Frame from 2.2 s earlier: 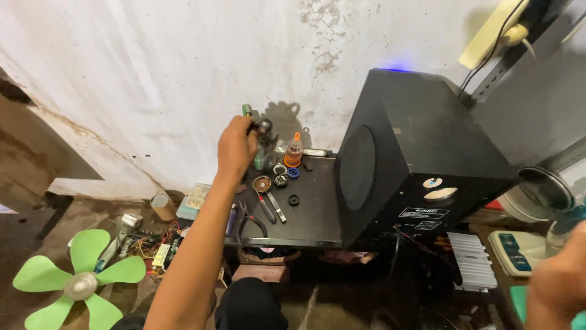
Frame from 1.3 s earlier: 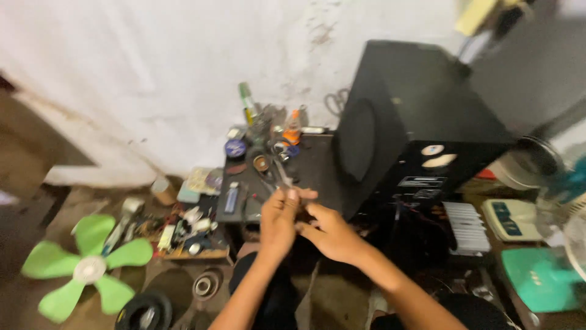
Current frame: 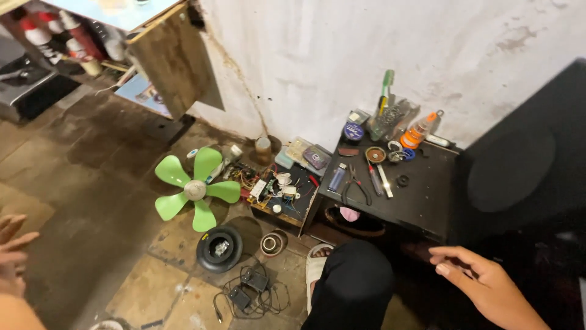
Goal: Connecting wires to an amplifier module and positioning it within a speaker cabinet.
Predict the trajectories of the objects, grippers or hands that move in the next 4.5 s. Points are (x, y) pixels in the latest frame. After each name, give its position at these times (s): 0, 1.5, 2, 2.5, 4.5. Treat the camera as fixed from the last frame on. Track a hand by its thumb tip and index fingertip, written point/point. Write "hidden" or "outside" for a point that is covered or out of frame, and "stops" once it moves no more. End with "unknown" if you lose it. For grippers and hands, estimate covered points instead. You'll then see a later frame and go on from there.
right hand: (441, 268)/(429, 253) (437, 253)/(424, 241) (482, 264)/(468, 248) (519, 272)/(508, 256) outside

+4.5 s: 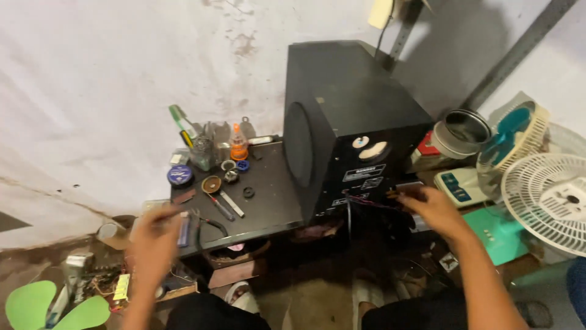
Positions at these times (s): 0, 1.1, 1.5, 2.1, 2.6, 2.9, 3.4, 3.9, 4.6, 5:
left hand: (179, 222)/(170, 214) (302, 172)/(290, 161) (340, 163)/(322, 148) (336, 158)/(325, 145) (335, 158)/(327, 146) (335, 156)/(328, 145) (334, 157)/(326, 148) (337, 163)/(327, 153) (329, 167)/(320, 160) (329, 168)/(321, 160)
right hand: (400, 198)/(399, 192) (384, 209)/(379, 204) (417, 160)/(413, 156) (411, 146)/(415, 147) (413, 145)/(412, 151) (413, 144)/(412, 151) (413, 143)/(417, 151) (441, 163)/(441, 165) (428, 184)/(431, 189) (426, 184)/(424, 194)

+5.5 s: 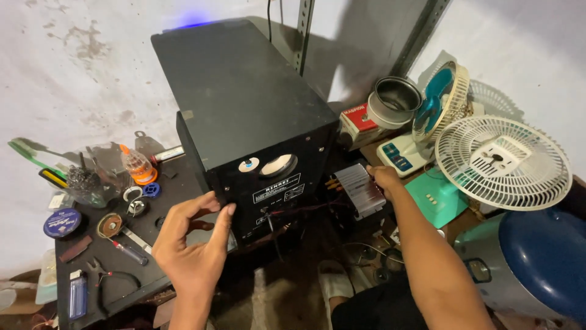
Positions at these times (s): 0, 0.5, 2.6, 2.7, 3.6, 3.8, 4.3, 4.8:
silver finned amplifier module: (360, 190) (359, 190) (357, 202) (359, 206) (359, 203) (358, 204) (361, 200) (362, 198)
left hand: (228, 205)/(214, 199) (229, 204)/(215, 197) outside outside (133, 243)/(141, 249) (130, 244)/(137, 251) outside (79, 259)/(89, 262)
right hand: (367, 168)/(369, 172) (366, 168)/(369, 171) (370, 171)/(375, 174) (374, 175)/(375, 182) (378, 179)/(381, 181) stops

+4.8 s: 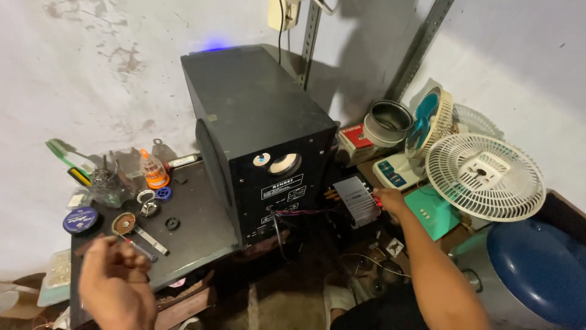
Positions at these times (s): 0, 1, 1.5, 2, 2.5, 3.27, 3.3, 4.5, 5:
left hand: (105, 241)/(114, 244) (186, 222)/(182, 220) (168, 238)/(164, 235) (177, 241)/(173, 234) (189, 234)/(185, 230) stops

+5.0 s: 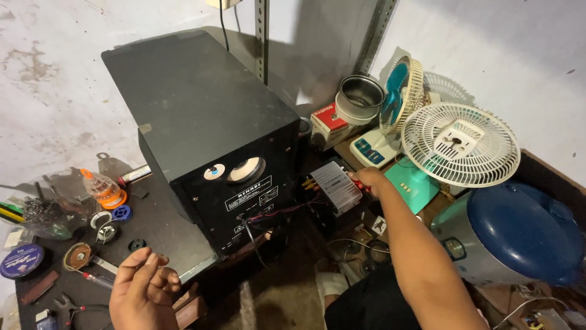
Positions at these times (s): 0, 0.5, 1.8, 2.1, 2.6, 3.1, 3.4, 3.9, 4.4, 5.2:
left hand: (153, 259)/(149, 253) (186, 245)/(188, 249) (350, 221)/(343, 217) (342, 183)/(325, 160) (347, 195)/(326, 166) stops
right hand: (348, 174)/(359, 178) (348, 171)/(346, 171) (346, 173)/(345, 177) (347, 171)/(347, 172) (342, 166)/(341, 165) stops

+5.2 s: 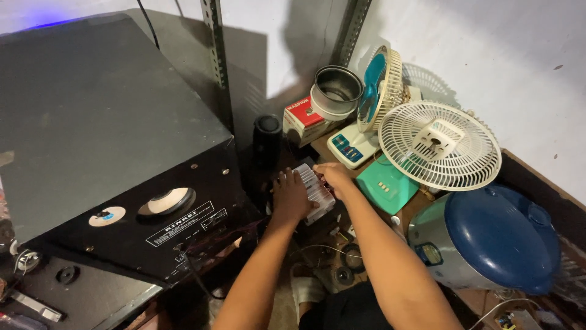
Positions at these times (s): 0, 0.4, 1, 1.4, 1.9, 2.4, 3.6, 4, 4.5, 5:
right hand: (315, 167)/(316, 168) (316, 168)/(316, 166) (320, 172)/(319, 167) (318, 170)/(319, 166) (319, 172)/(320, 168) (323, 180)/(323, 173) stops

